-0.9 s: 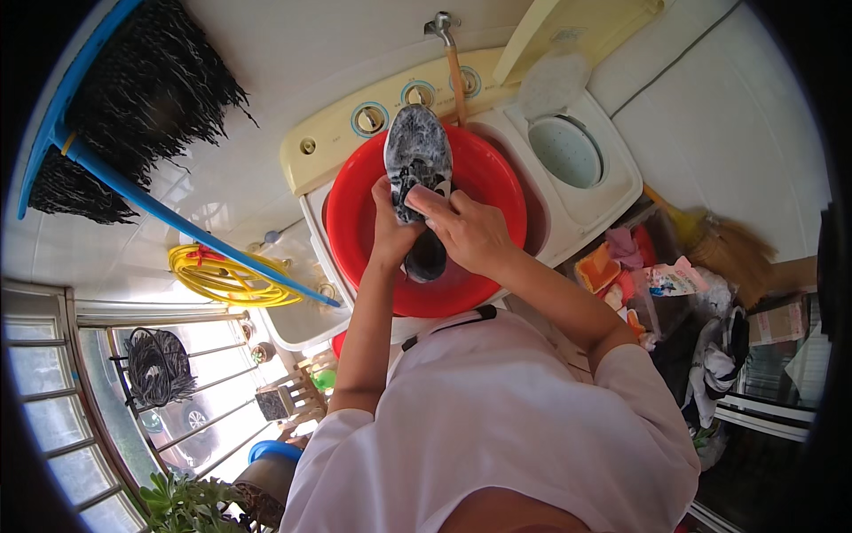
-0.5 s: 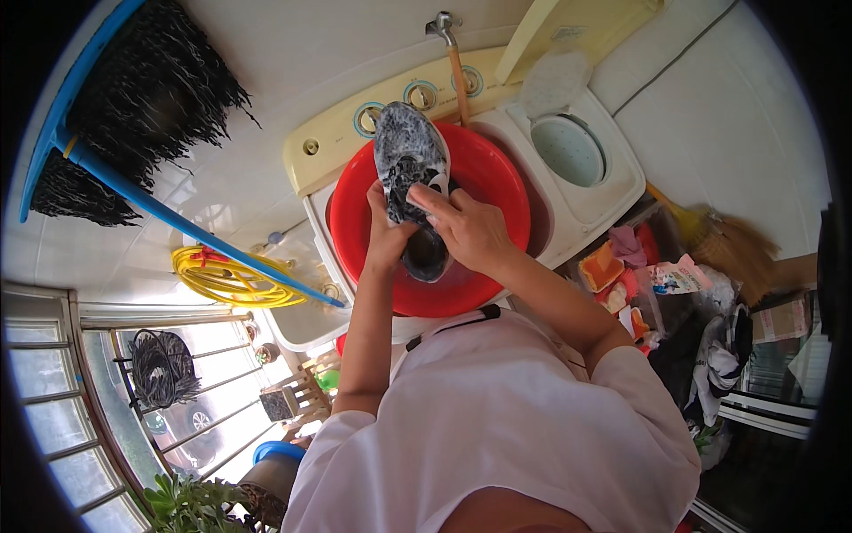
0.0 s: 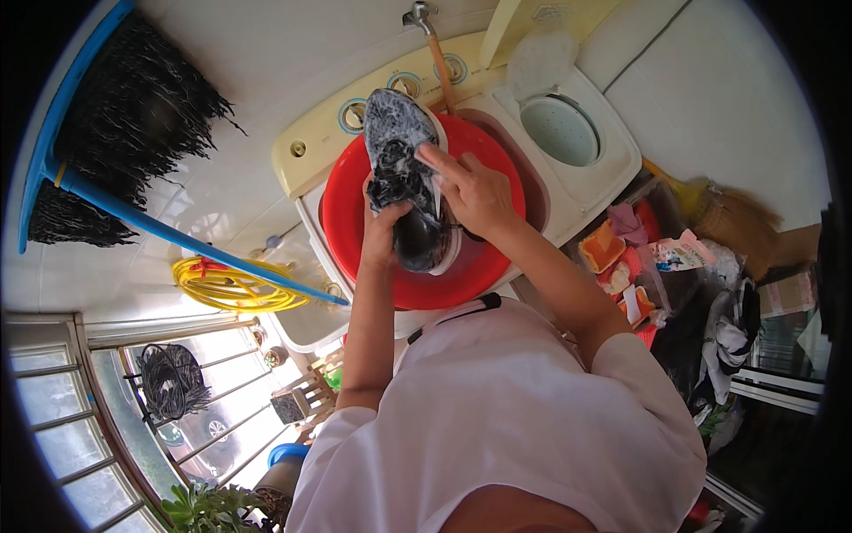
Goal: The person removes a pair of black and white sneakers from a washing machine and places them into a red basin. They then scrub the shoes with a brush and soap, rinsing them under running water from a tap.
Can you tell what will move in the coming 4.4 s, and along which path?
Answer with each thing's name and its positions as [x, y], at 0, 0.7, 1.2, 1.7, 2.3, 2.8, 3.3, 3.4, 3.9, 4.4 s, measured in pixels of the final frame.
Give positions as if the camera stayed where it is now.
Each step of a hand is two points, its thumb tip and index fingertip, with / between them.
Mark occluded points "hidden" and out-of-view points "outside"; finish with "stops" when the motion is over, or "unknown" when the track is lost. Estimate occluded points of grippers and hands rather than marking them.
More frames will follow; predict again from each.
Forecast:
black and white sneaker: [407, 180] [374, 174] [385, 191] [395, 215] [402, 220] [442, 219] stops
black insole with white swoosh: hidden [440, 183] [440, 183] [440, 183] [440, 183] [443, 178] [434, 198] [436, 204] [418, 202] [458, 188]
small scrub brush: [431, 160] [435, 204] [431, 221] [464, 180] [455, 187] [467, 175] [447, 192] [443, 196] [481, 228] [481, 228]
pale soap bar: [619, 277] [619, 277] [619, 277] [619, 277] [619, 277] [619, 277] [619, 277] [619, 277] [619, 270] [596, 222]
left hand: [403, 206]/[387, 172] [373, 190]/[375, 168] [408, 218]/[359, 188] [417, 228]/[368, 214] [422, 228]/[379, 216] [413, 180]/[409, 170] [374, 159]/[395, 159] [368, 162]/[394, 158] [351, 174]/[378, 163] [388, 158]/[435, 159]
right hand: [444, 179]/[426, 147] [442, 214]/[424, 178] [441, 234]/[427, 204] [457, 186]/[464, 184] [463, 200]/[468, 184] [451, 196]/[458, 180] [438, 213]/[454, 198] [440, 220]/[456, 198] [611, 271]/[619, 262] [589, 226]/[591, 207]

